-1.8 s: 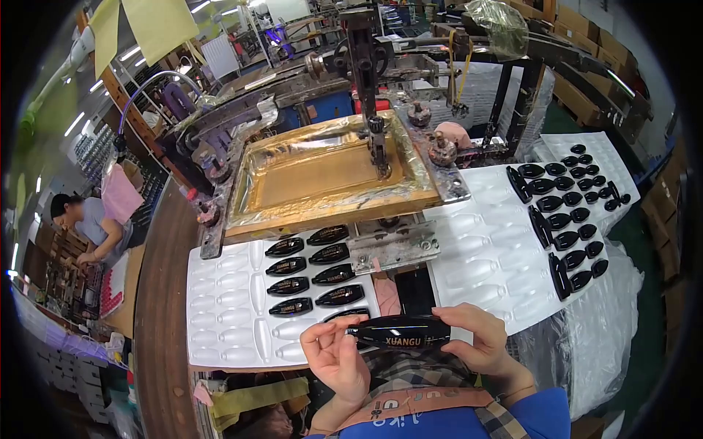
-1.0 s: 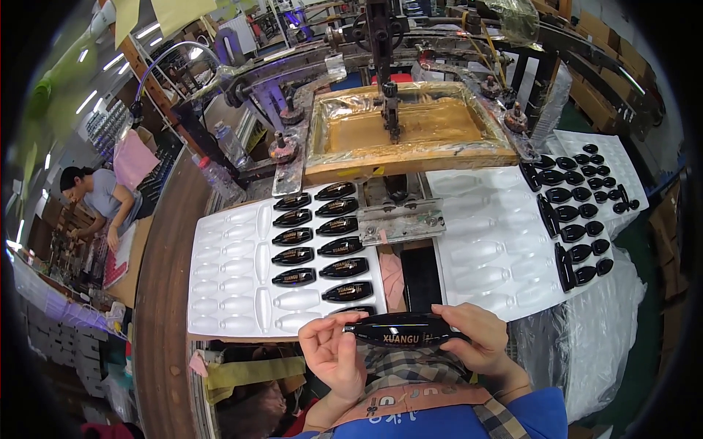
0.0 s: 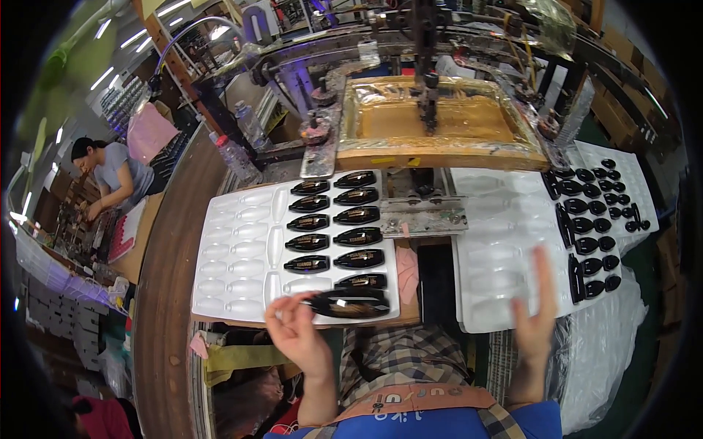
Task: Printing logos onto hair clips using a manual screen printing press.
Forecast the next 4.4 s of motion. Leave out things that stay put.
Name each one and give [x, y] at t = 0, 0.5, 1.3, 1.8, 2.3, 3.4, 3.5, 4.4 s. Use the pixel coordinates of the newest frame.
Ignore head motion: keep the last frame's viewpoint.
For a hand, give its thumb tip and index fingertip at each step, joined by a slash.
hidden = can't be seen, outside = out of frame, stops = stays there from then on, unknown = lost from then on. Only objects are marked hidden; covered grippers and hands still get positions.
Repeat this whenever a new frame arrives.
glossy black oval piece: [347, 304] [310, 287] [304, 285] stops
glossy black oval piece: hidden hidden hidden [308, 247] [307, 316] hidden hidden [317, 315]
glossy black oval piece: [576, 278] [579, 276] [497, 187] hidden hidden hidden hidden [279, 201]
glossy black oval piece: [565, 225] [565, 225] hidden hidden hidden [501, 194] hidden hidden
left hand: [304, 309]/[287, 299] [282, 292]/[281, 289] [400, 146]/[401, 138] [273, 234]/[271, 226] [279, 318]/[277, 317] [389, 146]/[387, 135] [380, 138]/[378, 130] [262, 212]/[262, 217]
right hand: [514, 300]/[537, 261] [578, 288]/[590, 273] [489, 205]/[491, 173] [425, 202]/[433, 173] [523, 202]/[525, 183] [487, 204]/[491, 167] [461, 200]/[462, 171] [544, 194]/[544, 181]

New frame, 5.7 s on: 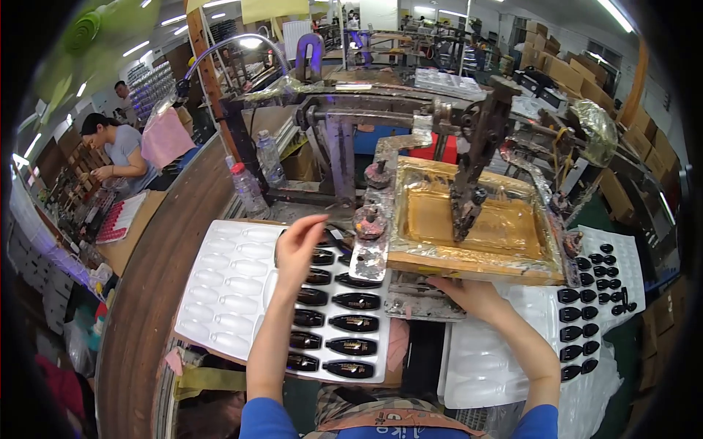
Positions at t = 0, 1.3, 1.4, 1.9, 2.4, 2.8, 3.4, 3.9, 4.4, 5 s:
glossy black oval piece: [336, 238] [271, 289] stops
glossy black oval piece: hidden hidden hidden [264, 302] [259, 333] stops
glossy black oval piece: [570, 373] [541, 301] [509, 290] hidden hidden hidden hidden [258, 228] stops
left hand: [320, 230]/[322, 220] [396, 238]/[395, 228] [402, 222]/[403, 215] [239, 311]/[238, 306] [245, 350]/[249, 355] [250, 347]/[249, 353] [403, 219]/[408, 205] [238, 218]/[235, 215] [244, 229]/[242, 225] [408, 220]/[410, 216]
right hand: [436, 287]/[443, 263] [535, 322]/[545, 292] [498, 300]/[510, 270] [485, 301]/[497, 270] [568, 350]/[582, 339] [576, 345]/[582, 339] [467, 287]/[474, 262] [490, 305]/[501, 274] [567, 333]/[579, 326] [481, 288]/[492, 256]

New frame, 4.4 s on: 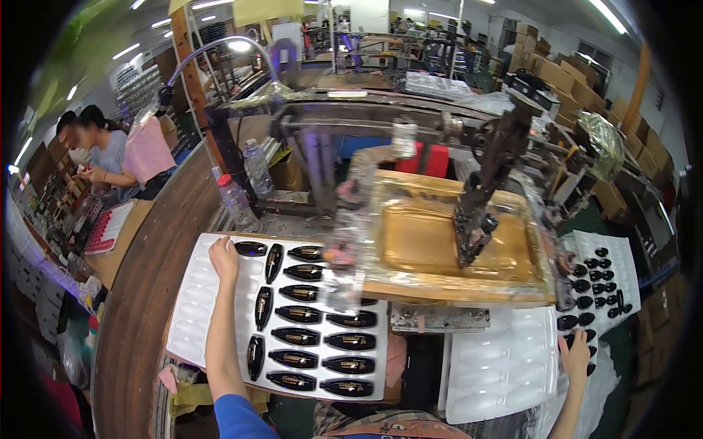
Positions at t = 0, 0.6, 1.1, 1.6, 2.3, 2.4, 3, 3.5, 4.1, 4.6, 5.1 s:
glossy black oval piece: [568, 340] hidden hidden hidden [343, 242] [299, 252] [240, 283] stops
glossy black oval piece: [567, 323] [567, 323] [569, 322] [572, 321] hidden hidden hidden hidden [241, 280] [236, 302] [232, 302]
left hand: [233, 243]/[231, 239] [406, 236]/[407, 231] [222, 243]/[225, 244] [233, 249]/[231, 246] [327, 226]/[329, 216] [275, 233]/[277, 228] [221, 273]/[219, 282] [386, 258]/[388, 240] [217, 265]/[219, 262] [214, 290]/[215, 291] [257, 285]/[258, 279]
right hand: [564, 340]/[577, 333] [481, 305]/[492, 272] [505, 310]/[514, 286] [570, 320]/[577, 312] [434, 309]/[441, 281] [446, 316]/[451, 287] [564, 303]/[575, 296] [519, 310]/[529, 282] [473, 317]/[479, 296] [573, 291]/[577, 282] [574, 285]/[577, 275]

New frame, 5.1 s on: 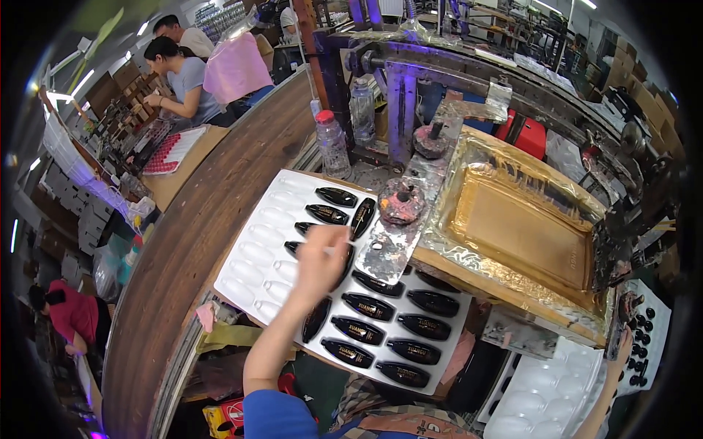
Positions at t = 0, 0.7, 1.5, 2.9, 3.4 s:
left hand: [343, 243]/[345, 235] [512, 213]/[519, 212] [275, 258]/[279, 249] [513, 235]/[519, 219] [278, 255]/[274, 240]
right hand: [622, 336]/[628, 327] [561, 335]/[572, 316] [601, 353]/[618, 340] [567, 341]/[578, 321] [557, 329]/[570, 308]

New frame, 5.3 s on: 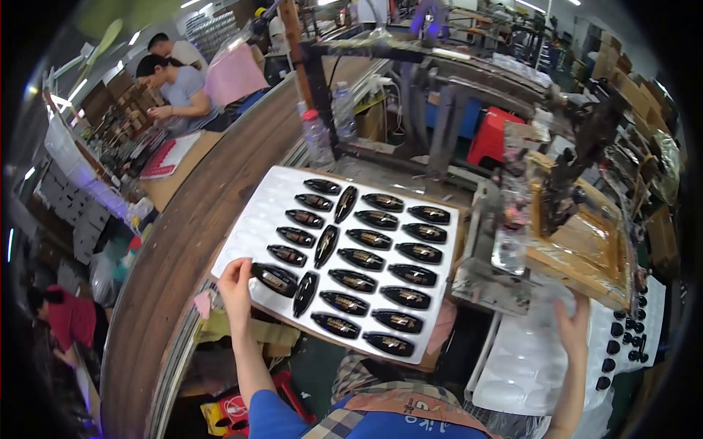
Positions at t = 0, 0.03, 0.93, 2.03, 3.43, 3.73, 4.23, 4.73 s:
glossy black oval piece: [275, 279] [268, 286] hidden [272, 293] stops
glossy black oval piece: hidden hidden hidden [409, 216] [287, 178] stops
glossy black oval piece: [603, 382] [603, 382] [604, 382] hidden hidden hidden [285, 188] [279, 192]
glossy black oval piece: [609, 364] [609, 364] [609, 364] [609, 364] [594, 310] hidden hidden hidden
left hand: [247, 261]/[251, 259] [244, 267]/[247, 265] [325, 236]/[325, 229] [392, 179]/[392, 186] [464, 212]/[467, 207] [481, 190]/[485, 190] [270, 167]/[270, 176] [264, 177]/[259, 190]
right hand: [555, 302]/[569, 282] [562, 306]/[575, 286] [600, 382]/[609, 378] [501, 280]/[509, 260] [588, 330]/[602, 311] [519, 286]/[531, 262] [591, 305]/[600, 297] [615, 342]/[621, 342]

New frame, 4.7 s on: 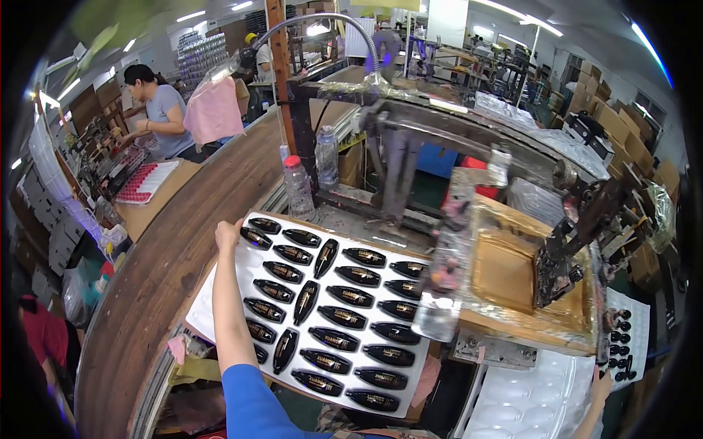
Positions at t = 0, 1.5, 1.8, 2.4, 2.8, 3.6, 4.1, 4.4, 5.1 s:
glossy black oval piece: hidden hidden hidden hidden [304, 264] [235, 270] [243, 282] [243, 282] hidden
left hand: [241, 220]/[235, 233] [225, 232]/[223, 235] [232, 234]/[230, 235] [475, 265]/[478, 260] [283, 235]/[285, 235] [223, 247]/[214, 262] [365, 253]/[369, 240] [487, 270]/[492, 258] [223, 260]/[224, 253]
right hand: [600, 370]/[607, 368] [594, 350]/[601, 343] [603, 357]/[608, 351] [530, 343]/[539, 321] [523, 352]/[532, 328] [603, 340]/[608, 332] [582, 359]/[591, 347] [532, 346]/[542, 330] [570, 328]/[578, 317]

